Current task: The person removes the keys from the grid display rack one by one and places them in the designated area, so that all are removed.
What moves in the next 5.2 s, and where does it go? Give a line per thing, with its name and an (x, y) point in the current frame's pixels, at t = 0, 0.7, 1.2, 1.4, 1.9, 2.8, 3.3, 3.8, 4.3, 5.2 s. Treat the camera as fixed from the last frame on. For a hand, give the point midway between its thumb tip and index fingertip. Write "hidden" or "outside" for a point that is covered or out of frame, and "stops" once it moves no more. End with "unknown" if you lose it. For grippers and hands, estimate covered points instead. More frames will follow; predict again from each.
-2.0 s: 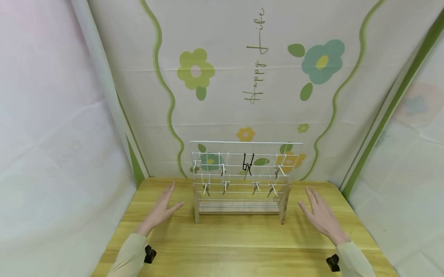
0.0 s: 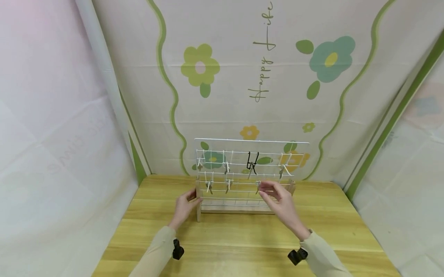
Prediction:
silver key with ring: (201, 167) (201, 167) (201, 167) (201, 167) (201, 167) (198, 169) (198, 169) (198, 171) (198, 174) (200, 185)
right hand: (261, 190) (236, 188) (220, 185) (213, 182) (204, 171) (199, 165) (198, 164) (198, 167) (199, 170) (203, 182)

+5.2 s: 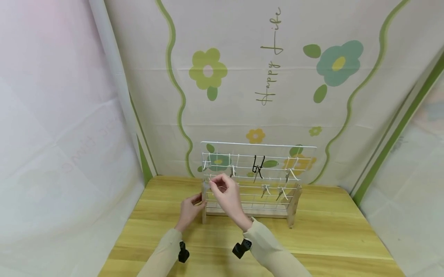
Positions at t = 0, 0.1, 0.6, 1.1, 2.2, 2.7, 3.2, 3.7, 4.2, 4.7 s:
silver key with ring: (206, 187) (207, 189) (215, 206) (218, 221) (219, 239) stops
right hand: (209, 184) (211, 187) (218, 203) (222, 218) (222, 235) (221, 236) (221, 235) (221, 234) (230, 217) (235, 192)

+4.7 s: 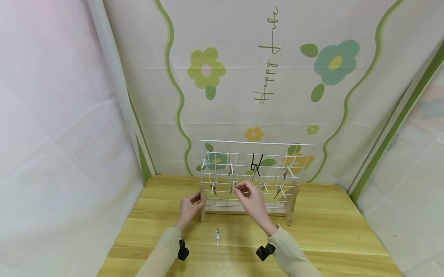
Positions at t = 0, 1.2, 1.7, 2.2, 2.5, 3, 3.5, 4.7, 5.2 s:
silver key with ring: (230, 171) (229, 172) (229, 170) (228, 170) (228, 171) (228, 175) (229, 179) (227, 212) (227, 230)
right hand: (234, 190) (232, 169) (230, 168) (232, 170) (232, 171) (232, 174) (233, 178) (229, 211) (229, 226)

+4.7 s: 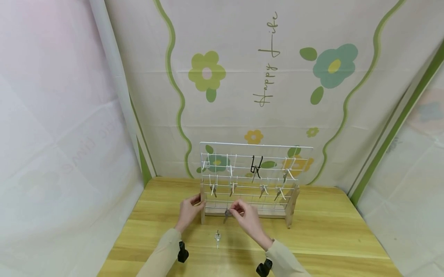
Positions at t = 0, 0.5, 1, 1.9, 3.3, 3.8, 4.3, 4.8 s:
silver key with ring: (227, 214) (227, 232) (227, 237) stops
right hand: (229, 213) (229, 228) (228, 233) (225, 233) (231, 224) (243, 206) (259, 184) (260, 173)

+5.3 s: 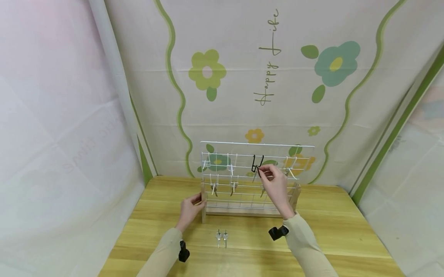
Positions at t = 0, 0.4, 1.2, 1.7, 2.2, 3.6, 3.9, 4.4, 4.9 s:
metal key with ring: (255, 176) (257, 178) (256, 182) (257, 187) (245, 205) (235, 238) stops
right hand: (259, 171) (260, 173) (262, 180) (263, 183) (249, 200) (236, 232) stops

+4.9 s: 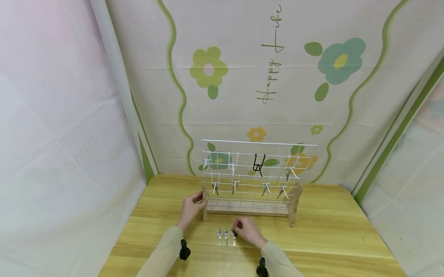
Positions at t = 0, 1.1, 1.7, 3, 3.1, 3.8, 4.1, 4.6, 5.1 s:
metal key with ring: (288, 175) (288, 175) (288, 175) (288, 175) (288, 175) (290, 178) (292, 182) (291, 191) (278, 204)
right hand: (233, 232) (248, 218) (276, 199) (294, 173) (294, 173) (295, 177) (297, 180) (297, 187) (283, 202)

